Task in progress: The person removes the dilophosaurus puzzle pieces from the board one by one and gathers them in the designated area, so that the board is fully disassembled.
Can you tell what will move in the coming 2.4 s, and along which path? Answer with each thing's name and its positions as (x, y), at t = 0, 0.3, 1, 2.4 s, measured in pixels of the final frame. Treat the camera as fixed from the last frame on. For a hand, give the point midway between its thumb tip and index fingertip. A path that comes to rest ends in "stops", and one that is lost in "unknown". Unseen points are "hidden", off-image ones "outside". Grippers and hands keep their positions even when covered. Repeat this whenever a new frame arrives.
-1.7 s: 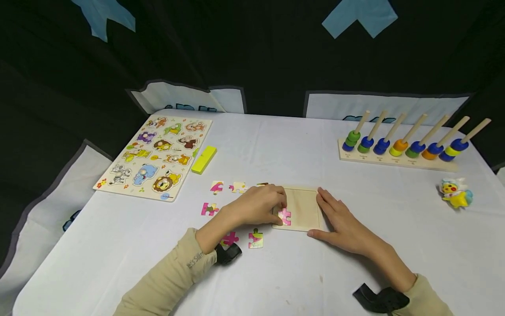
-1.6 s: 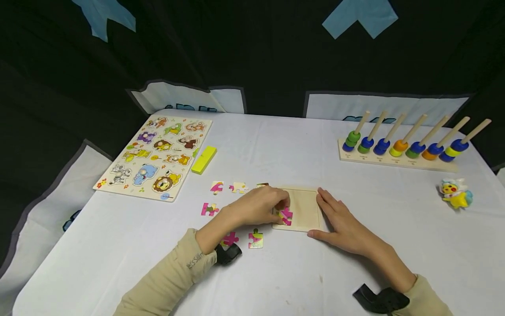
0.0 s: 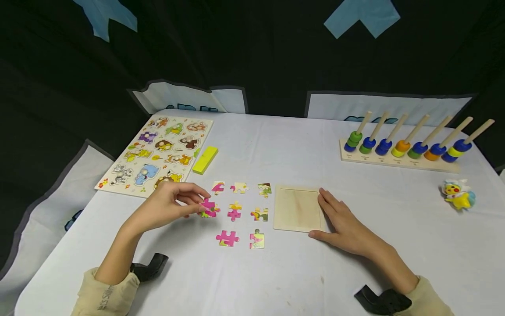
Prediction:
pink jigsaw puzzle piece: (207, 209) (200, 225) (200, 236) (199, 238)
left hand: (201, 204) (195, 219) (195, 230) (193, 230)

